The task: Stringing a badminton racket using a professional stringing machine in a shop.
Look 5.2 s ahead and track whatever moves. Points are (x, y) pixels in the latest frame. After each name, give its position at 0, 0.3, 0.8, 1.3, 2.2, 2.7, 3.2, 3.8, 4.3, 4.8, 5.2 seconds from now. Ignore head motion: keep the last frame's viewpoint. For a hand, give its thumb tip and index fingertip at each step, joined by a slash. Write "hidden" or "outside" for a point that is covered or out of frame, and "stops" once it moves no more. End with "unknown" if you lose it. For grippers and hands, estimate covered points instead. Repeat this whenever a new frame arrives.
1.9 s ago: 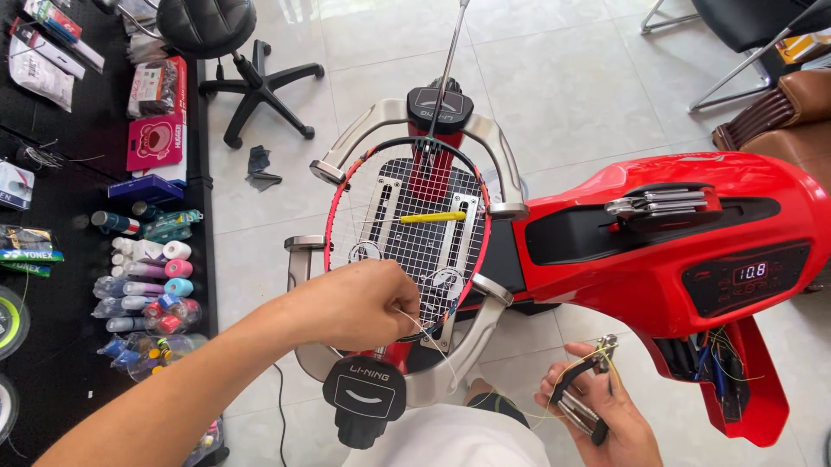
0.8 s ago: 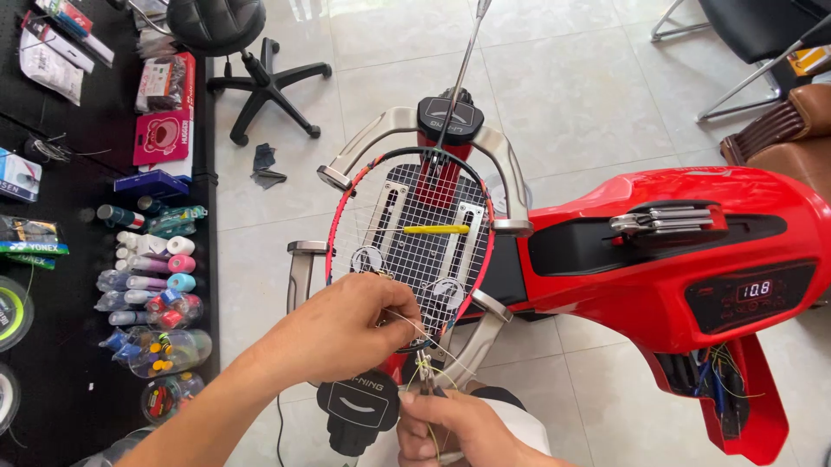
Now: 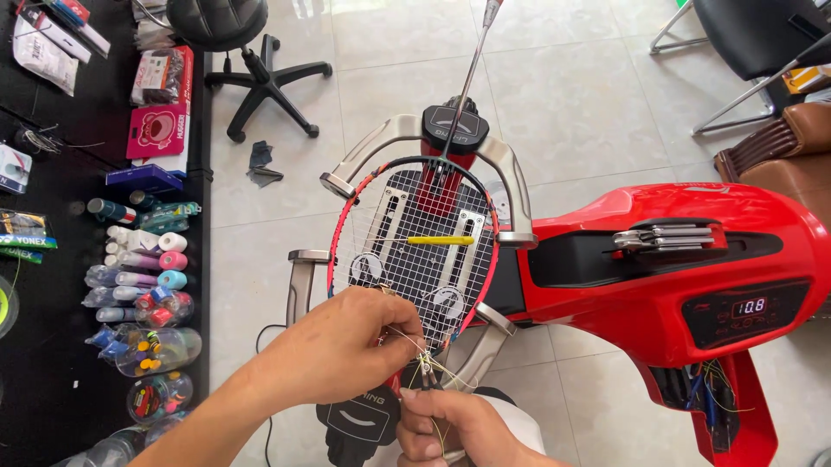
black-handled starting clamp: (430, 396) (427, 380) (437, 379) (450, 376) (461, 375) (458, 370) (459, 371) (458, 369) (457, 365) (455, 367) (445, 379)
white string tail: (418, 348) (410, 340) (409, 366) (422, 366) (432, 368) (428, 366) (429, 367) (431, 367) (429, 363) (427, 365) (414, 371)
swivel string clamp with round silver base: (366, 269) (366, 269) (366, 269) (366, 269) (370, 279) (368, 284) (371, 279) (370, 244) stops
swivel string clamp with round silver base: (447, 304) (447, 304) (447, 304) (447, 304) (447, 304) (447, 304) (447, 304) (452, 289) (455, 287) (451, 249) (445, 250)
left hand: (416, 347)/(410, 346) (398, 335)/(401, 313) (347, 364)/(353, 350) (366, 361)/(369, 342) (382, 335)/(390, 307) (383, 334)/(374, 288) (377, 314)/(359, 273) (405, 334)/(411, 305) (411, 344)/(419, 307) (406, 323)/(414, 292) (372, 360)/(375, 340)
right hand: (408, 394)/(432, 423) (408, 374)/(409, 400) (413, 378)/(416, 406) (421, 377)/(427, 404) (434, 373)/(443, 401) (429, 374)/(437, 402) (431, 372)/(437, 401) (432, 374)/(440, 400) (431, 370)/(439, 399) (429, 370)/(439, 398) (415, 378)/(423, 402)

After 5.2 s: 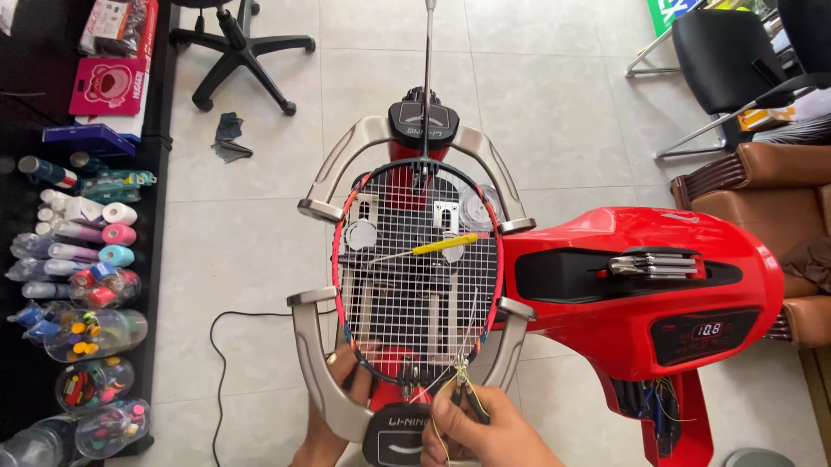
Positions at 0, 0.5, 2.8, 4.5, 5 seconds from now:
black-handled starting clamp: (465, 396) (468, 438) hidden hidden hidden
orange-handled cutters: hidden hidden (714, 424) (559, 334) (709, 424)
left hand: (374, 367)/(377, 345) (304, 433)/(302, 419) (374, 427)/(357, 426) unknown
right hand: (434, 394)/(440, 418) (444, 419)/(458, 452) (710, 430)/(728, 424) (561, 342)/(578, 308) (697, 426)/(714, 424)

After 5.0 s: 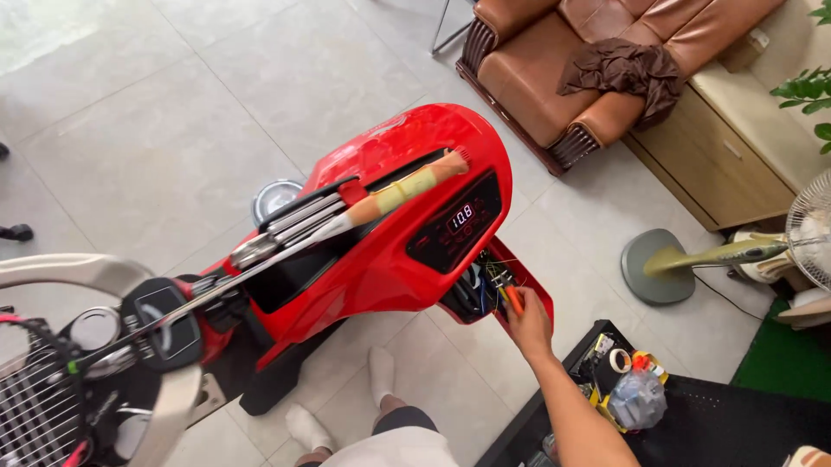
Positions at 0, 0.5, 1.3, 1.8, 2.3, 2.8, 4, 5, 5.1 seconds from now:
orange-handled cutters: (510, 294) (510, 320) outside outside outside outside outside (466, 332) (498, 330)
right hand: (503, 303)/(514, 291) (497, 307)/(492, 307) outside outside outside outside outside (475, 329)/(452, 319) (504, 321)/(489, 314)

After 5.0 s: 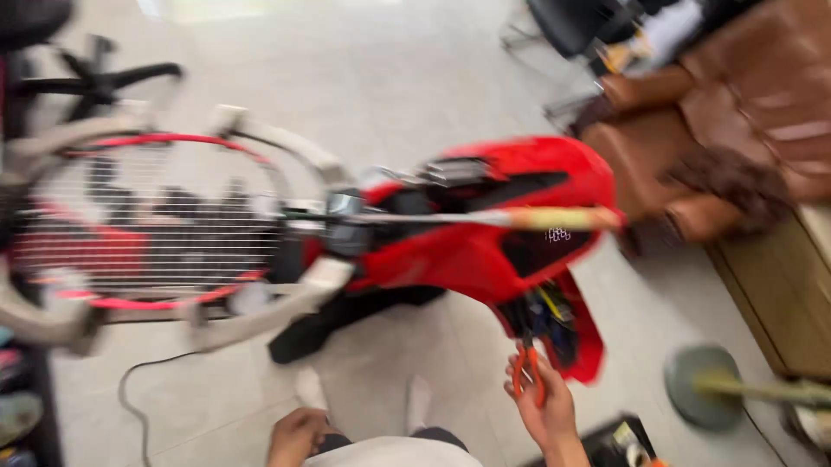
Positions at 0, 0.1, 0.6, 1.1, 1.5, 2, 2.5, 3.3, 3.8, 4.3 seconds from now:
red badminton racket: (149, 221) (149, 221) (149, 221) (149, 221) (149, 221) (246, 233) (269, 233) (313, 232) (328, 207) (297, 155)
racket mounting turntable: (169, 233) (169, 233) (169, 233) (169, 233) (169, 233) (251, 249) (249, 250) (274, 242) (297, 227) (283, 249)
orange-handled cutters: (527, 368) (552, 383) (575, 360) (572, 348) (587, 349) stops
left hand: (320, 415)/(325, 417) (397, 413)/(397, 420) (559, 325)/(563, 325) (571, 319)/(547, 301) (397, 396)/(380, 378) (42, 367)/(33, 353) outside/(26, 202) outside/(37, 211) outside/(37, 214) (120, 359)/(84, 324)
right hand: (544, 364)/(522, 348) (571, 373)/(555, 362) (590, 358)/(602, 351) (583, 353)/(607, 338) (544, 357)/(551, 341) (428, 258)/(433, 227) (429, 228)/(418, 212) (423, 216)/(406, 205) (396, 264)/(402, 249) (376, 424)/(377, 405)

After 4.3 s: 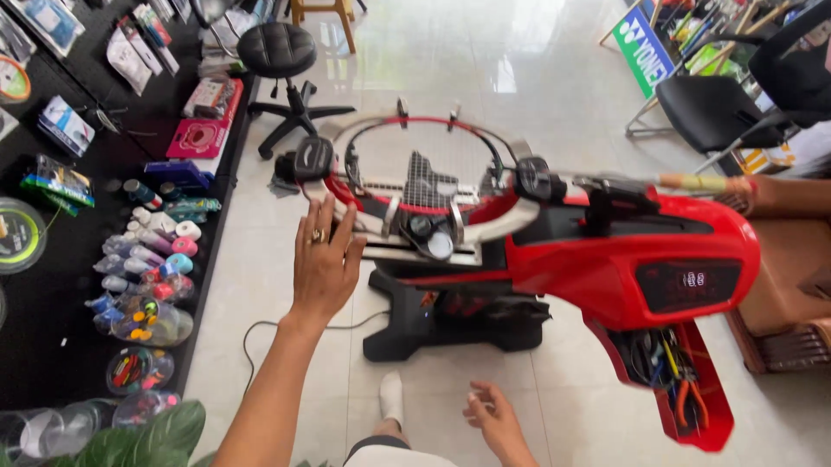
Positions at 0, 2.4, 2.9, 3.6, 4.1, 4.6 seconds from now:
black T-handle string hook: hidden hidden hidden (716, 354) (730, 393) (676, 352)
right hand: (473, 401)/(474, 387) (701, 366)/(702, 359) (683, 350)/(677, 345) (707, 348)/(708, 353) (739, 385)/(739, 392) (668, 347)/(674, 343)

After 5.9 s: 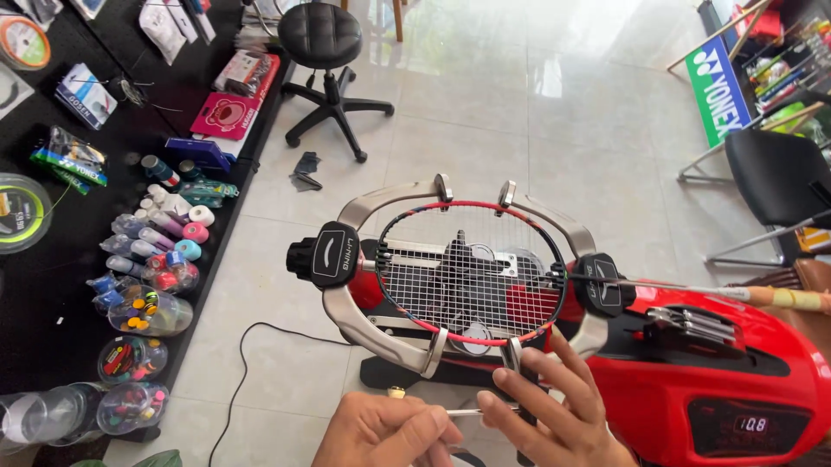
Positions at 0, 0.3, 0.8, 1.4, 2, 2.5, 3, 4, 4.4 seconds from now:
black T-handle string hook: (500, 410) (483, 292) (478, 255) (514, 272) (459, 299) (467, 241) (456, 251) outside hidden
left hand: (436, 414)/(446, 444) (404, 330)/(412, 318) (410, 324)/(400, 290) (412, 321)/(388, 277) (411, 320)/(377, 257) (413, 322)/(380, 259) (413, 319)/(384, 256) (403, 426)/(405, 411) outside/(485, 447)
right hand: (488, 411)/(491, 394) (477, 307)/(454, 279) (485, 266)/(441, 248) (524, 285)/(475, 268) (477, 311)/(431, 292) (478, 250)/(449, 238) (474, 258)/(444, 245) outside outside

